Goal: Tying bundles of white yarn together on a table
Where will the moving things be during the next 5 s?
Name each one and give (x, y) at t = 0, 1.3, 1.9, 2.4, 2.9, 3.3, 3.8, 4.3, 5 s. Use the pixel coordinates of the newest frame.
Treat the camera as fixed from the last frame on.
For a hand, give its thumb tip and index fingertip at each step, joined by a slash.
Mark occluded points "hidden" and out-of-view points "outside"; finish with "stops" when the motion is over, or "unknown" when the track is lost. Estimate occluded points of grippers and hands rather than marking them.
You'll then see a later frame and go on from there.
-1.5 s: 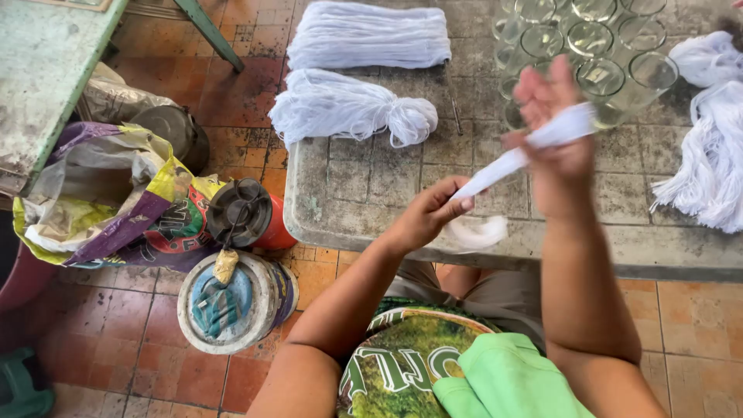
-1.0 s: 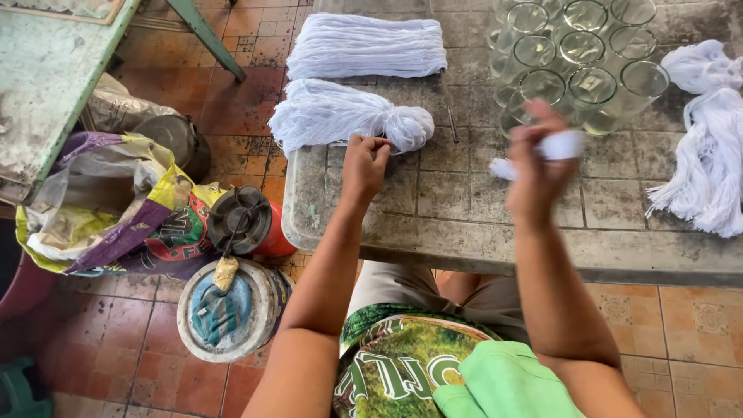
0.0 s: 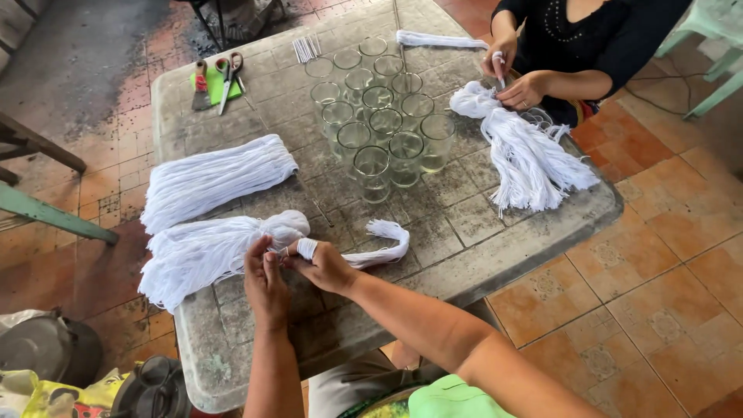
small white yarn bundle: (362, 257) (363, 259) (362, 259) (362, 259) (361, 261) (370, 265) (414, 270) stops
white yarn strand: hidden hidden hidden hidden hidden (314, 273) (349, 274) (339, 287) (340, 292)
left hand: (268, 249)/(264, 236) (277, 252)/(286, 240) (279, 252)/(286, 242) (279, 252)/(286, 243) (277, 255)/(285, 238) (300, 282)/(310, 253) (303, 296)/(301, 291) (198, 331)/(196, 332) (257, 340)/(254, 349)
right hand: (285, 261)/(283, 259) (285, 261)/(286, 257) (284, 260)/(285, 255) (285, 261)/(285, 255) (287, 257)/(283, 256) (330, 283)/(330, 279) (403, 245)/(401, 247) (411, 229)/(409, 233) (407, 228)/(403, 234)

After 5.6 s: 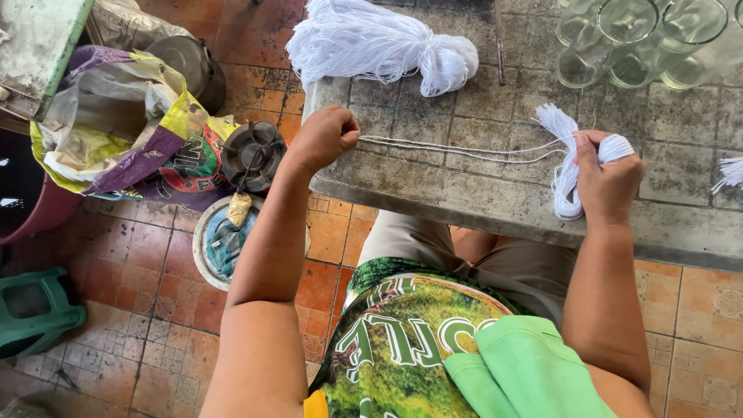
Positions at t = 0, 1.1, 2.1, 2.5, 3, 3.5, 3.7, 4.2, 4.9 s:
small white yarn bundle: (571, 183) (633, 182) (583, 138) (527, 166) (532, 153) (530, 155) (532, 154) (506, 174) (517, 187)
white yarn strand: (464, 150) (497, 132) (461, 182) (505, 154) (500, 126) (498, 133) (498, 136) (491, 150) hidden
left hand: (351, 136)/(352, 138) (359, 135)/(357, 114) (501, 132)/(501, 129) (503, 165)/(512, 154) (486, 129)/(489, 123) (491, 134)/(488, 130) (493, 140)/(491, 135) (493, 138)/(494, 134) (510, 189)/(511, 181)
right hand: (582, 135)/(578, 134) (661, 125)/(669, 128) (518, 126)/(518, 124) (496, 145)/(487, 152) (503, 130)/(501, 135) (504, 138)/(506, 138) (517, 132)/(508, 141) (487, 174)/(498, 144) (470, 224)/(469, 169)

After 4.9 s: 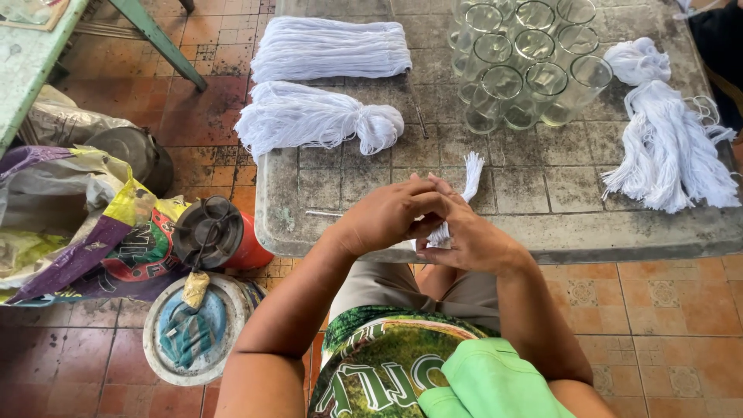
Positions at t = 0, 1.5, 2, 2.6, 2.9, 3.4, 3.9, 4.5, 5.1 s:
small white yarn bundle: (450, 218) (500, 189) (492, 188) (513, 158) (511, 161) (515, 166) (506, 160) (495, 153) (475, 151)
rod strung with white yarn bundles: (332, 51) (332, 51) outside (331, 129) (338, 136) stops
left hand: (443, 220)/(443, 213) (430, 103)/(415, 76) (304, 56)/(302, 29) (291, 225)/(300, 202) (297, 232)/(305, 209) (301, 231)/(312, 210) (296, 227)/(307, 209) (289, 222)/(300, 204) (310, 223)/(324, 207)
right hand: (420, 256)/(409, 209) (501, 182)/(498, 182) (491, 186)/(485, 185) (538, 103)/(523, 108) (532, 125)/(528, 111) (518, 144)/(526, 116) (500, 141)/(510, 124) (504, 130)/(506, 107) (476, 142)/(472, 123)

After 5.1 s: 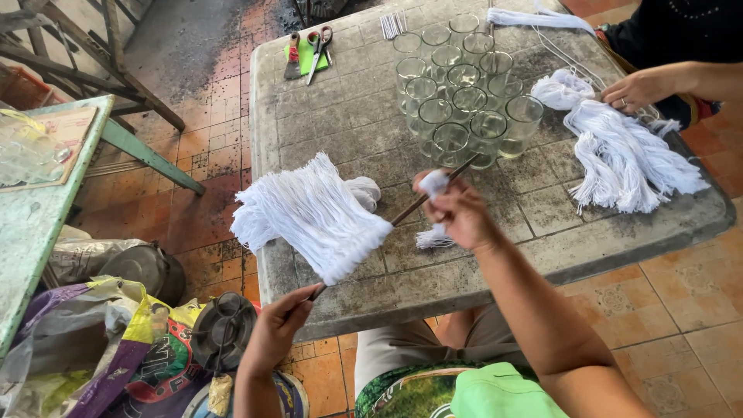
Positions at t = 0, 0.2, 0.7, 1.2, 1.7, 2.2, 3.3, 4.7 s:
small white yarn bundle: (435, 209) (425, 215) (441, 172) (455, 260) (435, 178) (419, 155) (379, 176) hidden
rod strung with white yarn bundles: (325, 216) (330, 214) (328, 191) (412, 286) (381, 206) (332, 154) (321, 176) hidden
left hand: (310, 306)/(320, 287) (315, 292)/(323, 275) (254, 258)/(260, 236) (360, 214)/(359, 215) (304, 172)/(304, 163) (273, 133)/(264, 141) (242, 156)/(228, 165) unknown
right hand: (434, 201)/(426, 187) (429, 201)/(411, 197) (492, 98)/(439, 93) (414, 214)/(353, 156) (453, 179)/(447, 144) (452, 191)/(454, 194) (395, 204)/(391, 186) (352, 240)/(351, 232)

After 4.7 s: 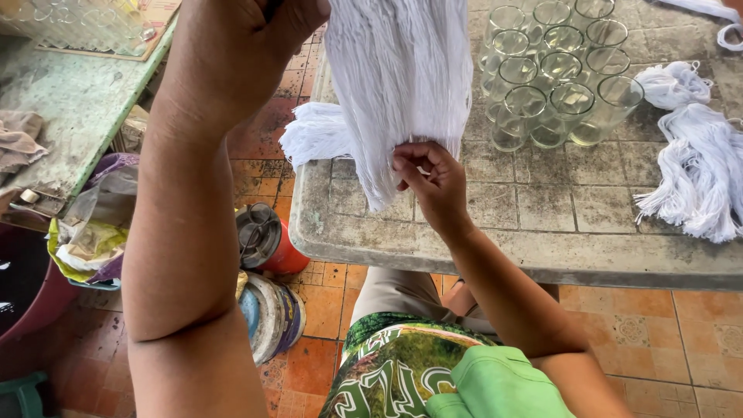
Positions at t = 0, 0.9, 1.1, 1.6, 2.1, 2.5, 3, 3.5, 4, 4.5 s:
rod strung with white yarn bundles: hidden (384, 87) (382, 81) (395, 101) (300, 41) (342, 35) (385, 62) (387, 89) stops
right hand: (396, 163)/(398, 155) (441, 205)/(451, 184) (420, 216)/(424, 206) (467, 139)/(488, 69) (514, 190)/(543, 152) (535, 204)/(570, 174) (539, 200)/(569, 176) (527, 211)/(553, 183) (579, 208)/(599, 200) (596, 215)/(606, 209)

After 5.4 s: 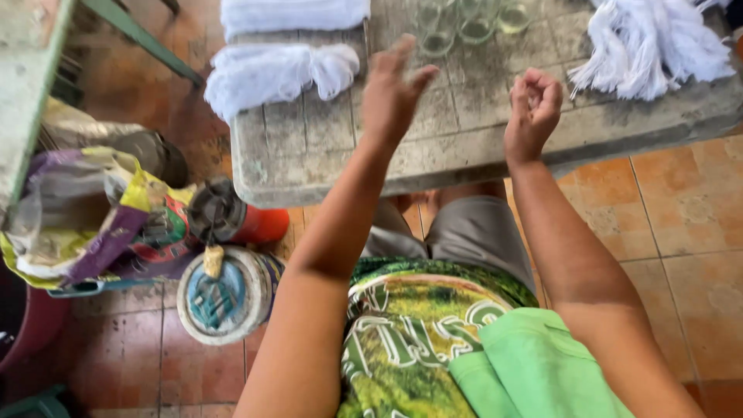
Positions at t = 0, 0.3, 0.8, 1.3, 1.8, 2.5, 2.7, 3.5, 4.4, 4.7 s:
white yarn strand: hidden hidden hidden hidden hidden hidden hidden (340, 76) (359, 84) (353, 81)
left hand: (418, 76)/(399, 57) (317, 16)/(335, 29) (307, 110)/(305, 101) (337, 95)/(328, 95) (341, 94)/(334, 93) (335, 90)/(332, 91) (331, 90)/(330, 91) (352, 92)/(351, 89) (382, 108)/(384, 108) (385, 107)/(382, 109)
right hand: (522, 86)/(528, 83) (521, 93)/(529, 87) (519, 88)/(526, 84) (521, 92)/(528, 91) (522, 90)/(527, 88) (519, 87)/(524, 86) (517, 88)/(520, 86) (499, 84)/(499, 82) (471, 88)/(472, 87) (467, 91)/(469, 90)

